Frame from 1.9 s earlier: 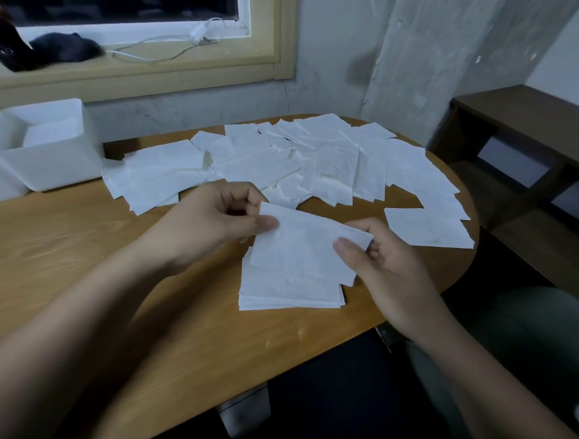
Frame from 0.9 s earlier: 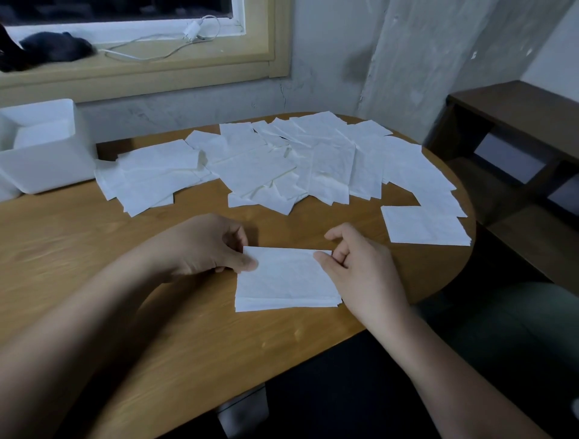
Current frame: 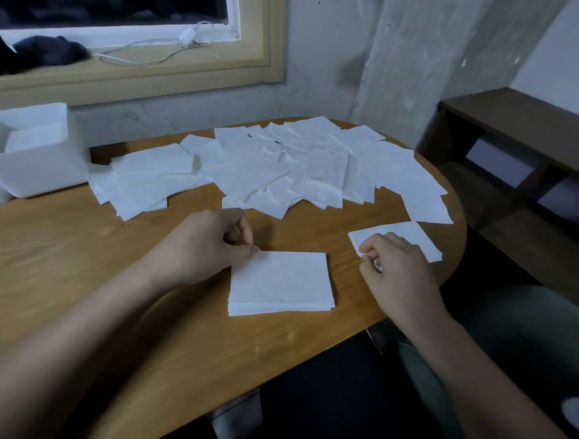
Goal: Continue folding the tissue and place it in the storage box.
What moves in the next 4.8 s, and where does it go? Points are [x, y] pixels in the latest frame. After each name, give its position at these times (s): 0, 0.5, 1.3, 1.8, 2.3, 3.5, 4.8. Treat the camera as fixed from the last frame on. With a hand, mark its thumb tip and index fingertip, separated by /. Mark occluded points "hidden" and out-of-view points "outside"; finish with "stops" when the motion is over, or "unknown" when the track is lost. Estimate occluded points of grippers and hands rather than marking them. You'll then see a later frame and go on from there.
white tissue: [395, 240] [316, 234] [277, 250] [281, 271] [279, 276] [279, 276] hidden
white tissue: [426, 206] [426, 206] [426, 206] [426, 206] [426, 206] [390, 218] [283, 267]
left hand: [258, 250]/[248, 246] [275, 247]/[271, 196] [269, 225]/[268, 230] [263, 252]/[259, 244] [258, 261]/[247, 252] [246, 230]/[244, 230] [261, 252]/[254, 252]
right hand: [368, 259]/[364, 256] [342, 234]/[336, 227] [325, 240]/[325, 240] [322, 275]/[326, 263] [316, 280]/[326, 258] [389, 246]/[384, 241] [321, 259]/[325, 251]

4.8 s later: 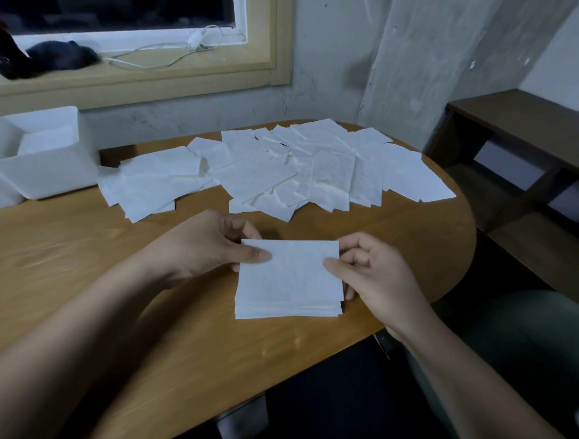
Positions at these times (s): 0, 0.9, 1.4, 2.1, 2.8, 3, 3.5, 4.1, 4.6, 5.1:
white tissue: hidden [368, 179] [384, 213] [372, 246] [357, 219] [329, 216] [297, 234] [284, 273] stops
white tissue: [332, 179] [332, 179] [332, 179] [332, 179] [332, 179] [332, 179] [332, 179] [332, 179] [332, 179] [335, 201]
left hand: [268, 255]/[261, 256] [255, 231]/[246, 237] [253, 235]/[247, 238] [254, 233]/[250, 236] [263, 221]/[261, 212] [279, 229]/[277, 199] [268, 229]/[255, 230] [260, 275]/[247, 269] [257, 252]/[236, 252] [247, 227]/[237, 232]
right hand: [328, 263]/[332, 255] [365, 222]/[368, 201] [381, 236]/[384, 235] [376, 230]/[373, 210] [372, 207]/[375, 206] [352, 203]/[356, 202] [330, 236]/[329, 223] [318, 271]/[326, 252] [339, 237]/[340, 225] [340, 228]/[341, 218]

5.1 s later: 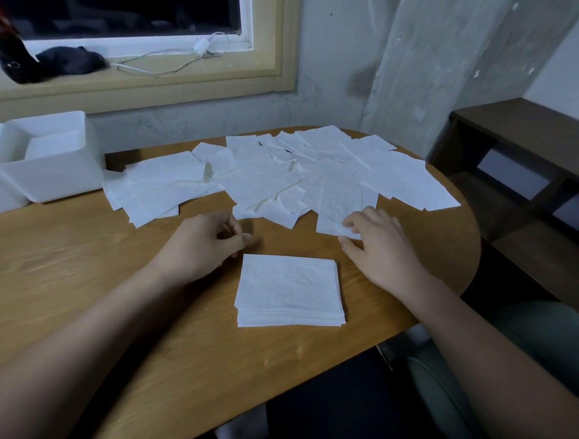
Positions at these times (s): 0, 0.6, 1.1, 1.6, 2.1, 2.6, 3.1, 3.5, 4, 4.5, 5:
stack of white tissues: [290, 294] [290, 294] [290, 294] [290, 294] [290, 294] [289, 290] [289, 298] [289, 301] [289, 272] [294, 258] [290, 255]
white tissue: [339, 209] [328, 217] [288, 227] [290, 275] [288, 281] hidden hidden hidden hidden hidden hidden
left hand: [250, 234]/[241, 239] [259, 228]/[252, 213] [259, 225]/[260, 220] [264, 270]/[259, 262] [255, 285]/[245, 266] [273, 269]/[262, 259] [271, 288]/[256, 273] [271, 292]/[263, 284] [269, 264]/[267, 241] [272, 276]/[274, 238] [280, 268]/[277, 239]
right hand: [344, 236]/[345, 226] [345, 230]/[347, 233] [341, 221]/[333, 232] [325, 259]/[325, 244] [320, 271]/[328, 245] [316, 276]/[327, 258] [311, 293]/[327, 274] [313, 298]/[326, 284] [317, 274]/[325, 245] [312, 282]/[316, 241] [302, 279]/[315, 236]

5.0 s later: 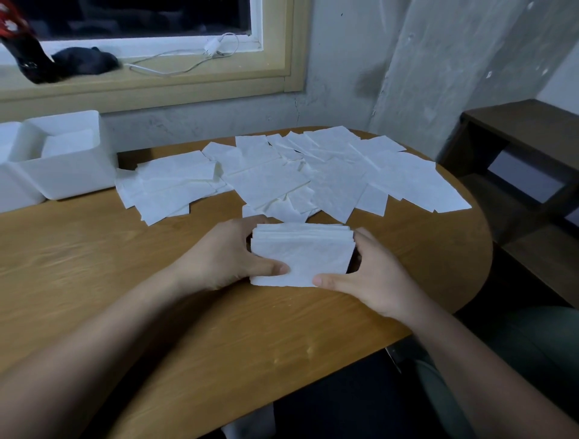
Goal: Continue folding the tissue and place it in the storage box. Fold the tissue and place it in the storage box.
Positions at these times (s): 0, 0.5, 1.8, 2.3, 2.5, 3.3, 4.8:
stack of white tissues: [301, 255] [299, 250] outside outside outside outside outside
left hand: [291, 268]/[287, 239] [276, 250]/[276, 233] outside outside outside outside [180, 183]/[180, 174]
right hand: [312, 279]/[325, 237] [323, 258]/[325, 236] outside outside outside outside [207, 166]/[200, 161]

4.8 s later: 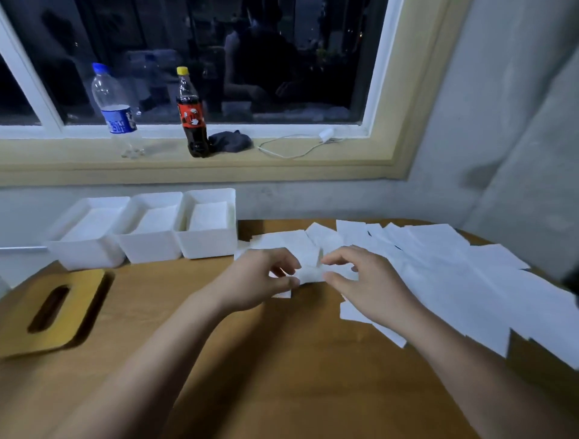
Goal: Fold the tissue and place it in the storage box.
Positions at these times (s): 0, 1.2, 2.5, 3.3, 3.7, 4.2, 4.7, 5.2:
white tissue: hidden [368, 364] [366, 380] [310, 389] [303, 411] outside outside outside
white tissue: hidden [431, 403] [369, 398] stops
left hand: [298, 280]/[298, 270] [377, 370]/[357, 344] [369, 371]/[364, 380] [284, 369]/[282, 353] [282, 377]/[286, 362] [287, 393]/[296, 365] [291, 403]/[295, 371] [308, 400]/[309, 383]
right hand: [327, 272]/[321, 266] outside/[405, 437] [418, 402]/[427, 365] [360, 378]/[355, 349] [330, 416]/[316, 402] [328, 385]/[319, 352] [339, 394]/[341, 385] [362, 414]/[360, 392]

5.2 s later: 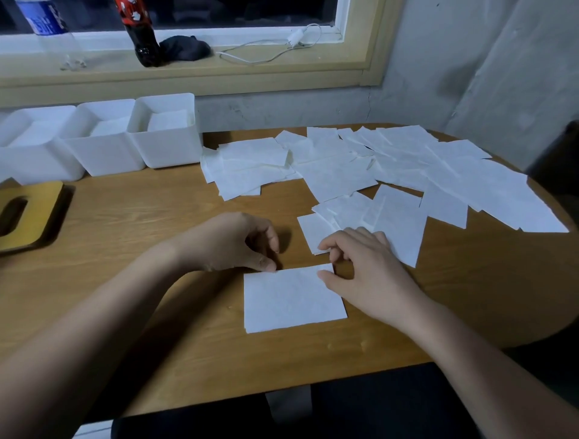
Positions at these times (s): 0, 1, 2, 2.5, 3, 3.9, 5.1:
white tissue: [318, 232] [323, 223] [288, 225] [291, 221] [282, 221] [297, 289] [332, 295]
left hand: [275, 265]/[275, 252] [298, 204]/[299, 203] [277, 242]/[272, 231] [268, 231]/[268, 228] [254, 213]/[253, 211] [254, 287]/[253, 276] [298, 286]/[291, 263]
right hand: [323, 271]/[322, 254] [341, 250]/[348, 233] [317, 241]/[320, 238] [312, 236]/[315, 235] [319, 210]/[319, 213] [321, 264]/[330, 262] [395, 249]/[401, 244]

